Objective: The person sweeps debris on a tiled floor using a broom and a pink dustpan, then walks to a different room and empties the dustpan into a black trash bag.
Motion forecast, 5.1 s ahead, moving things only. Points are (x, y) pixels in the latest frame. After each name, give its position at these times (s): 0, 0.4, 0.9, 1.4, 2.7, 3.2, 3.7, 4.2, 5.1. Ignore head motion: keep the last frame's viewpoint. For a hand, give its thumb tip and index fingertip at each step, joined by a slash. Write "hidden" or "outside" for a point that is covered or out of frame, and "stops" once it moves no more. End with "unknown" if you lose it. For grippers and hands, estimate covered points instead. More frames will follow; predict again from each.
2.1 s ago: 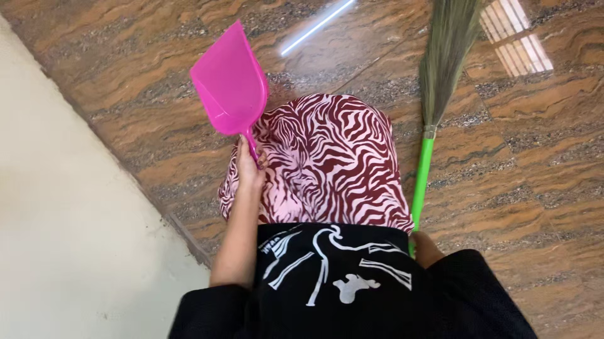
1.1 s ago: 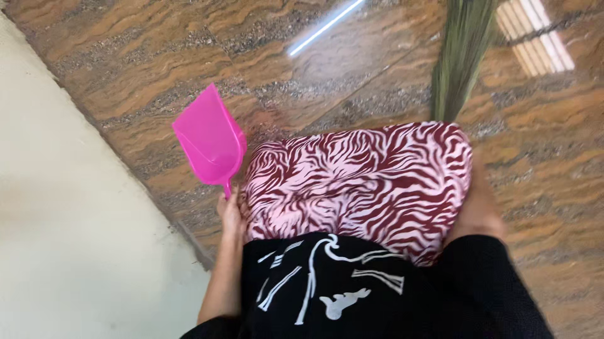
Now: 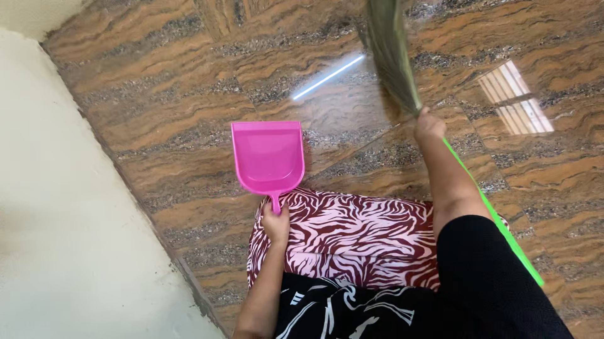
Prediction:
pink plastic dustpan: (269, 158) (256, 161) (252, 161) (254, 161) (314, 112) (320, 110) (318, 107) (317, 103) (319, 96)
grass broom with green handle: (412, 104) (418, 93) (343, 118) (381, 123) (518, 113) (529, 117) (484, 101) (489, 103) (458, 121)
left hand: (286, 205)/(277, 207) (282, 203)/(276, 206) (283, 202)/(277, 206) (284, 201)/(279, 204) (307, 145)/(304, 145) (306, 145)/(303, 137) (294, 143)/(295, 132) (287, 139)/(288, 129) (289, 125)/(290, 119)
right hand: (423, 119)/(428, 108) (421, 120)/(435, 104) (356, 143)/(355, 123) (385, 149)/(390, 125) (510, 140)/(536, 119) (514, 131)/(541, 110) (482, 115)/(497, 105) (484, 120)/(501, 97) (471, 139)/(470, 120)

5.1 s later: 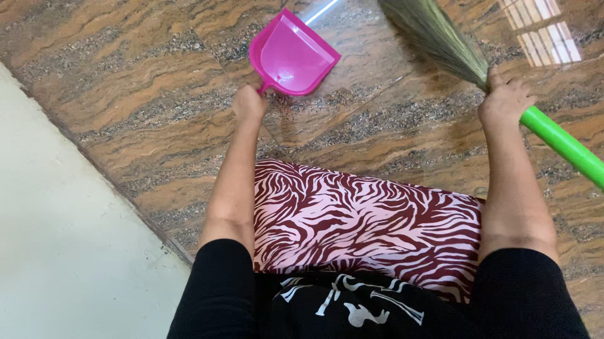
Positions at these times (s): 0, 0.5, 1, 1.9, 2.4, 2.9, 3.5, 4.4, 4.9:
pink plastic dustpan: (293, 57) (294, 56) (292, 72) (282, 78) (292, 82) stops
grass broom with green handle: (475, 73) (452, 90) (441, 113) (460, 107) (462, 115) (486, 102) (490, 89) (484, 91) (488, 99)
clump of dust and debris: hidden hidden (281, 68) (288, 81) stops
left hand: (262, 95)/(262, 86) (267, 93)/(266, 87) (268, 111)/(267, 99) (269, 126)/(258, 124) (270, 74)/(252, 60) (267, 79)/(262, 80) (284, 59)/(259, 42) (261, 41)/(256, 44) (291, 1)/(291, 3)
right hand: (490, 96)/(491, 70) (486, 109)/(474, 91) (473, 129)/(466, 111) (523, 162)/(532, 135) (526, 170)/(533, 144) (530, 165)/(538, 136) (522, 153)/(524, 122) (518, 160)/(522, 124) (527, 172)/(533, 136)

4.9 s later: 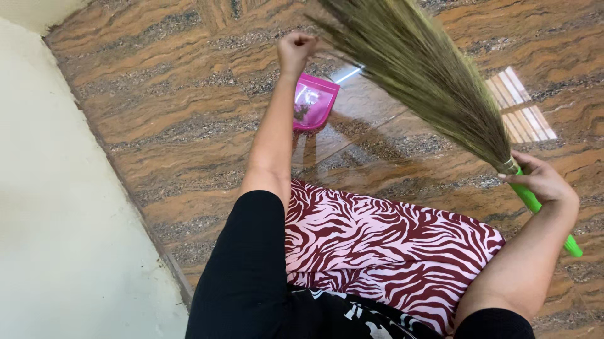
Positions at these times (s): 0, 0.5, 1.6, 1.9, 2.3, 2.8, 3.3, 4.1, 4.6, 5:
pink plastic dustpan: (312, 103) (312, 103) (312, 103) (312, 103) (312, 103) (312, 103) (312, 103) (301, 93) (295, 103) (294, 104)
grass broom with green handle: (462, 121) (474, 94) (431, 80) (430, 82) (440, 88) (447, 104) (450, 109) (464, 115) stops
clump of dust and debris: (301, 112) (301, 112) (301, 112) (301, 112) (301, 112) (301, 112) (301, 112) (300, 105) (294, 121) (290, 122)
left hand: (313, 40)/(312, 41) (300, 101)/(299, 102) outside outside outside (299, 107)/(295, 106) (301, 111)/(292, 105) (295, 136)/(290, 133) (293, 145)/(288, 141) (290, 147)/(286, 144)
right hand: (503, 179)/(503, 150) (483, 142)/(489, 113) (464, 138)/(466, 110) (464, 140)/(467, 111) (469, 141)/(471, 114) (470, 151)/(473, 127) (471, 152)/(475, 128) (474, 150)/(482, 128) stops

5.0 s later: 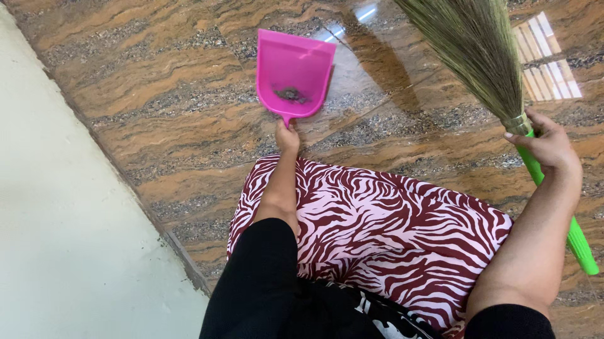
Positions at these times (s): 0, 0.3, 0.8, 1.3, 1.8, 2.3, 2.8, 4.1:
pink plastic dustpan: (293, 75) (268, 72) (278, 77) (224, 78) (216, 108) (232, 101) (238, 95) (251, 92)
grass broom with green handle: (500, 94) (506, 96) (529, 111) (483, 120) (405, 168) (394, 91) (449, 70) (482, 20)
clump of dust and debris: (290, 94) (274, 91) (284, 96) (245, 97) (239, 127) (249, 121) (257, 116) (264, 114)
left hand: (290, 124)/(286, 120) (280, 123)/(276, 121) (289, 123)/(284, 119) (258, 128)/(252, 125) (256, 160)/(253, 159) (260, 155)/(256, 156) (267, 147)/(263, 149) (271, 145)/(267, 146)
right hand: (508, 139)/(525, 110) (510, 139)/(525, 111) (521, 142)/(540, 116) (485, 154)/(491, 137) (428, 183)/(426, 168) (414, 113)/(415, 94) (451, 104)/(465, 84) (501, 43)/(503, 17)

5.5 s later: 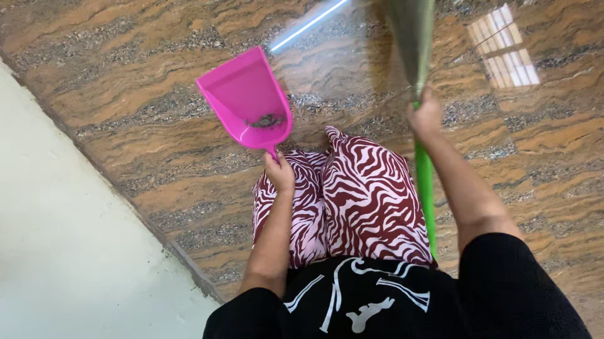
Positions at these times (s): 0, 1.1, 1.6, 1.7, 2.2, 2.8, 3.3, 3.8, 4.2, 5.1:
pink plastic dustpan: (247, 101) (246, 100) (272, 80) (273, 76) (301, 55) (303, 47) (301, 53) stops
grass broom with green handle: (417, 85) (462, 64) (479, 77) (481, 82) (471, 82) (493, 78) (478, 90) (471, 89) (488, 84) (469, 66)
clump of dust and debris: (266, 121) (261, 116) (274, 100) (272, 98) (287, 76) (290, 67) (290, 72) (296, 76) (301, 80) (291, 75)
left hand: (280, 153)/(277, 157) (275, 147)/(271, 148) (278, 128)/(270, 126) (277, 125)/(270, 123) (281, 91)/(274, 89) (279, 80)/(276, 78) (282, 88)/(275, 86) (311, 56)/(269, 31) (284, 40)/(287, 44) (281, 92)/(279, 90)
right hand: (410, 104)/(429, 83) (463, 84)/(475, 58) (477, 104)/(495, 81) (479, 107)/(496, 84) (486, 103)/(486, 82) (506, 105)/(510, 83) (507, 123)/(514, 96) (510, 131)/(516, 101) (516, 128)/(521, 105) (469, 76)/(479, 57)

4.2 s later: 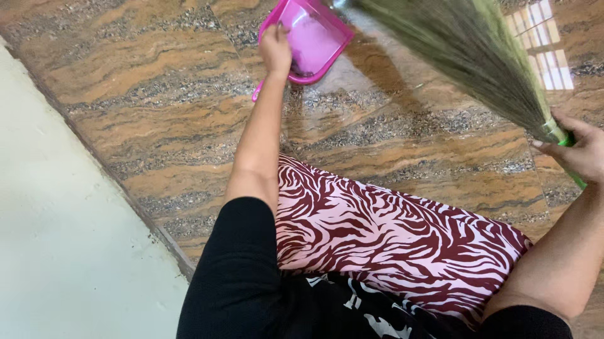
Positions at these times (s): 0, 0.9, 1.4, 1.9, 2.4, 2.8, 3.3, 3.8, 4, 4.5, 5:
pink plastic dustpan: (304, 41) (303, 42) (287, 46) (283, 48) (284, 55) (277, 57) (277, 57) (273, 44) (293, 39) (292, 51) (277, 50)
grass broom with green handle: (510, 89) (490, 67) (450, 77) (442, 73) (499, 71) (484, 80) (503, 82) (520, 76) (523, 86) (532, 89) (541, 98)
clump of dust and debris: (298, 70) (287, 64) (282, 66) (276, 71) (272, 79) (264, 79) (264, 79) (267, 68) (288, 54) (292, 74) (282, 77)
left hand: (281, 24)/(285, 28) (275, 82)/(273, 80) (274, 86)/(273, 84) (268, 91)/(266, 88) (264, 101)/(264, 97) (260, 81)/(257, 78) (235, 40)/(208, 19) (261, 103)/(257, 98) (282, 104)/(277, 96) (293, 112)/(285, 107) (283, 118)/(280, 113)
right hand: (536, 144)/(546, 117) (489, 78)/(503, 57) (482, 107)/(484, 74) (461, 102)/(463, 68) (512, 113)/(529, 78) (506, 123)/(517, 87) (504, 114)/(527, 80) (506, 104)/(535, 70) (508, 110)/(542, 76) (514, 115)/(549, 85) (525, 121)/(541, 108)

